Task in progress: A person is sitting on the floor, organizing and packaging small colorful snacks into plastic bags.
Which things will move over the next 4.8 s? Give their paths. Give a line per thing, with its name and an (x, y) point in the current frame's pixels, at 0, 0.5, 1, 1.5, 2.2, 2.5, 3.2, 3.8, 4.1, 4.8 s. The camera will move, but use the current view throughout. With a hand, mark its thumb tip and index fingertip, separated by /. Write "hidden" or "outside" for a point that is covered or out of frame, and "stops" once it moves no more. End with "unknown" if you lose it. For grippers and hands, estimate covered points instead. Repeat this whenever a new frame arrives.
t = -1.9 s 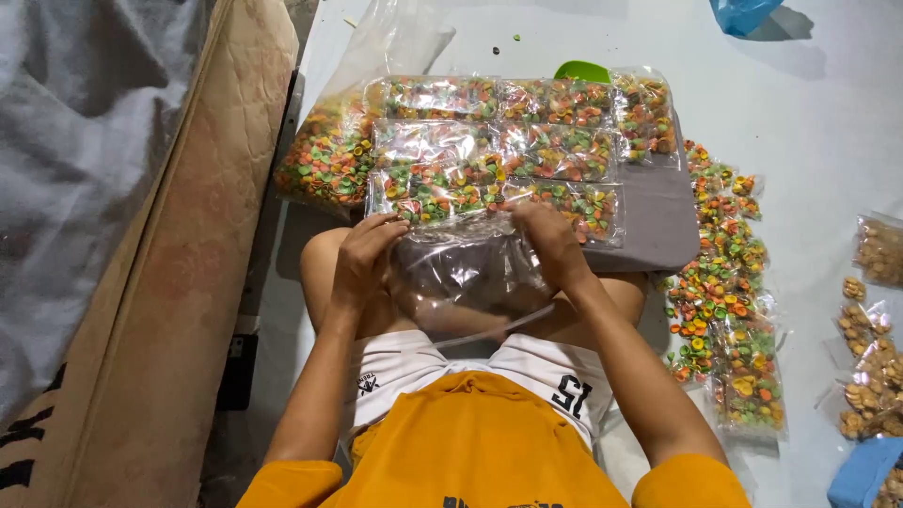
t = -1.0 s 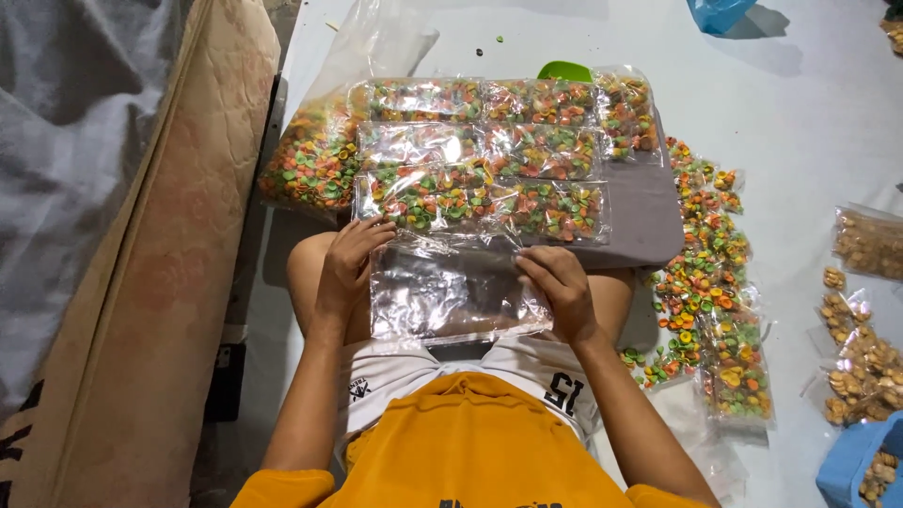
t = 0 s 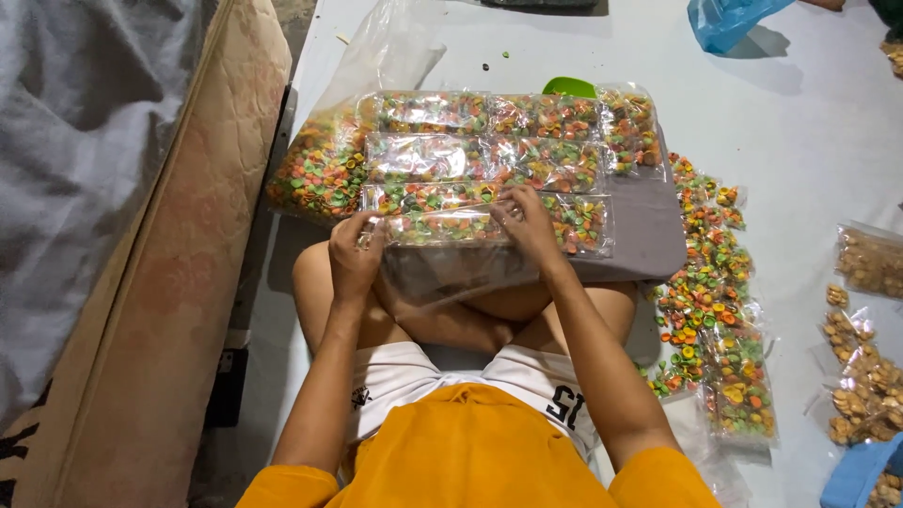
clear bag filled with colorful snack packets: (440, 233) (440, 217) (443, 214) (456, 217) (469, 179) (472, 229) (469, 217) (465, 213) (463, 215) (457, 215)
left hand: (381, 224)/(383, 217) (382, 219)/(385, 211) (387, 205)/(389, 192) (403, 203)/(390, 183) (423, 186)/(426, 181) (422, 251)/(455, 216) (429, 218)/(435, 223) (414, 207)/(419, 223) (407, 209)/(394, 188) (439, 235)/(419, 207)
right hand: (487, 213)/(495, 203) (486, 192)/(491, 180) (494, 184)/(504, 168) (518, 191)/(519, 186) (532, 180)/(531, 177) (522, 248)/(517, 226) (519, 218)/(515, 219) (521, 199)/(523, 192) (517, 193)/(528, 170) (485, 241)/(482, 210)

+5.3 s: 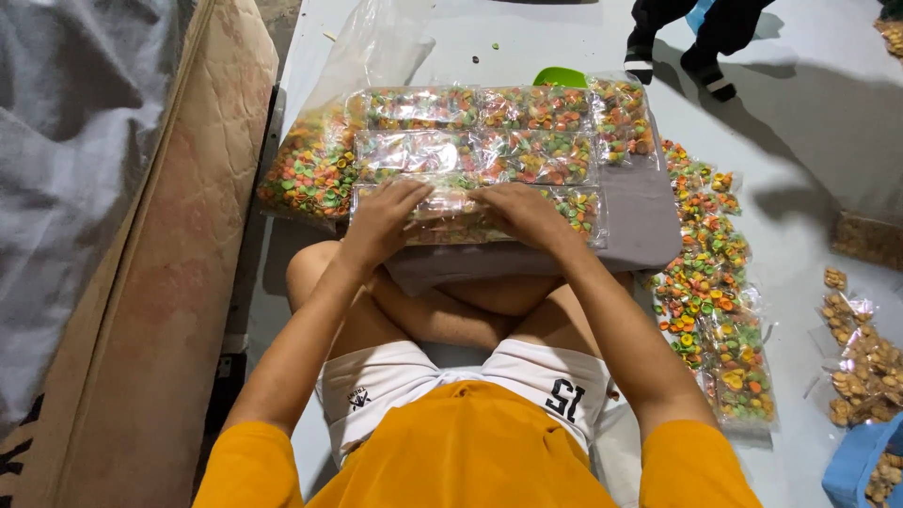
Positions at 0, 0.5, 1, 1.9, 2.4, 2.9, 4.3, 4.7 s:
clear bag filled with colorful snack packets: (449, 209) (441, 181) (451, 163) (525, 208) (619, 204) (631, 217) stops
left hand: (419, 226)/(431, 189) (397, 193)/(402, 168) (399, 139)/(405, 155) (493, 160)/(488, 182) (603, 154)/(620, 121) (619, 169)/(643, 137) (652, 202)/(662, 184) (652, 200)/(662, 185)
right hand: (491, 214)/(473, 195) (486, 196)/(487, 159) (507, 156)/(504, 148) (574, 191)/(575, 197) (663, 231)/(654, 234) (658, 256)/(683, 260) (619, 228)/(646, 200) (619, 230)/(644, 205)

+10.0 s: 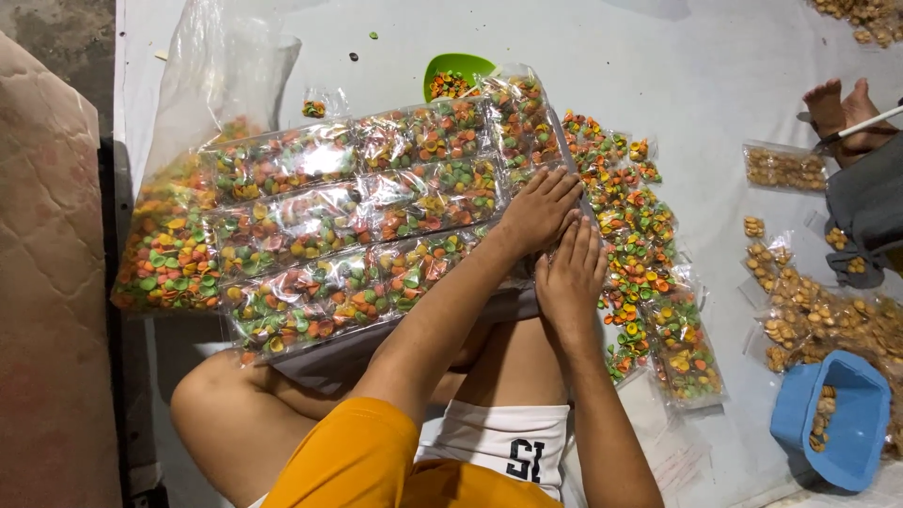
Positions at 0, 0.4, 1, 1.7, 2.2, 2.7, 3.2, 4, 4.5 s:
left hand: (580, 211)/(580, 182) (580, 210)/(580, 182) (578, 209)/(581, 180) (569, 212)/(572, 178) (565, 213)/(568, 179) (565, 207)/(569, 178) (569, 207)/(576, 175) (457, 366)/(463, 358) (427, 389)/(433, 383)
right hand: (543, 259)/(572, 225) (543, 259)/(572, 224) (543, 258)/(573, 222) (541, 253)/(573, 222) (540, 252)/(571, 221) (540, 252)/(571, 221) (559, 266)/(561, 245) (614, 437)/(636, 449) (644, 442)/(649, 437)

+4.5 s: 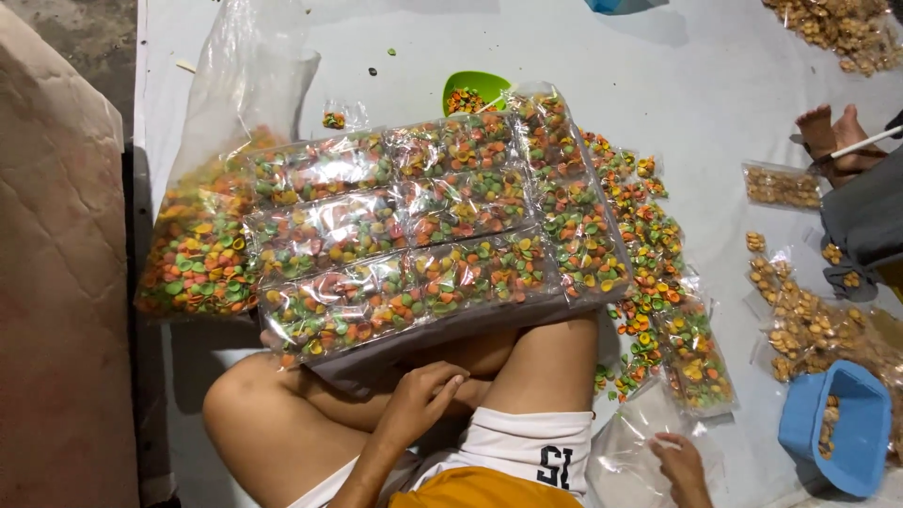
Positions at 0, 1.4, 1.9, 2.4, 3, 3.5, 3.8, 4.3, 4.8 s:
empty clear plastic bag: (646, 440) (653, 464) (741, 479) (470, 403) (458, 383) (416, 235) (401, 195) (385, 209) (393, 216)
left hand: (457, 383)/(462, 379) (470, 398)/(478, 393) (477, 398)/(483, 394) (454, 355)/(508, 381) (467, 401)/(495, 318) (351, 203)/(342, 145) (321, 210)/(292, 159) (348, 303)/(340, 302) (501, 256)/(478, 254)
right hand: (651, 442)/(655, 437) (693, 450)/(694, 466) (843, 490)/(806, 480) (465, 483)/(473, 482) outside (513, 331)/(512, 337) (502, 240)/(501, 234) (508, 245)/(483, 217) (504, 231)/(490, 213)

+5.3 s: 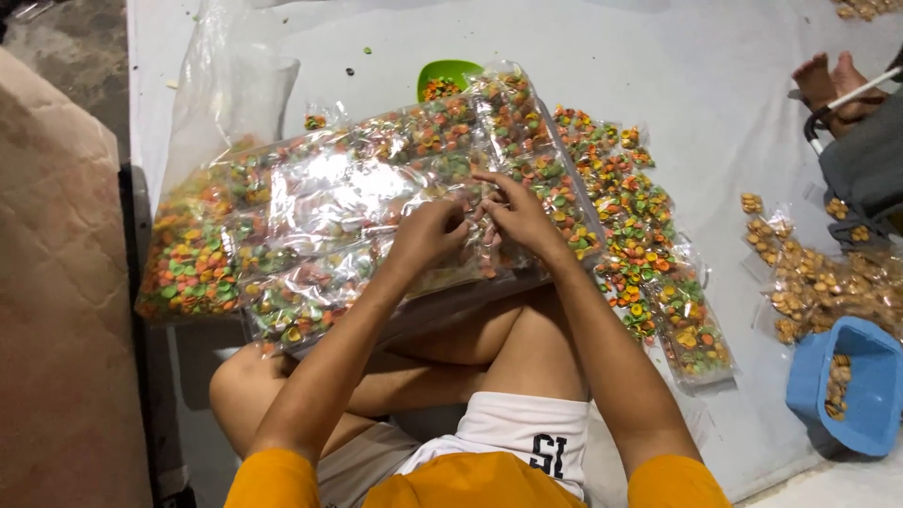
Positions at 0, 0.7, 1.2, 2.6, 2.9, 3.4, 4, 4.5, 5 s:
small colorful snack packet: hidden hidden (635, 192) (553, 252) (460, 297) (454, 310) (460, 305) (465, 317) (488, 306)
left hand: (470, 232)/(457, 228) (472, 234)/(459, 237) (446, 287)/(446, 285) (507, 300)/(501, 266) (473, 306)/(465, 292) (466, 321)/(462, 296) (457, 309)/(452, 278) (465, 328)/(453, 278) (483, 315)/(474, 280)
right hand: (487, 203)/(475, 172) (664, 168)/(655, 163) (622, 203)/(638, 184) (555, 266)/(561, 230) (480, 321)/(472, 283) (471, 316)/(465, 301) (477, 313)/(464, 310) (486, 325)/(476, 302) (508, 316)/(505, 294)

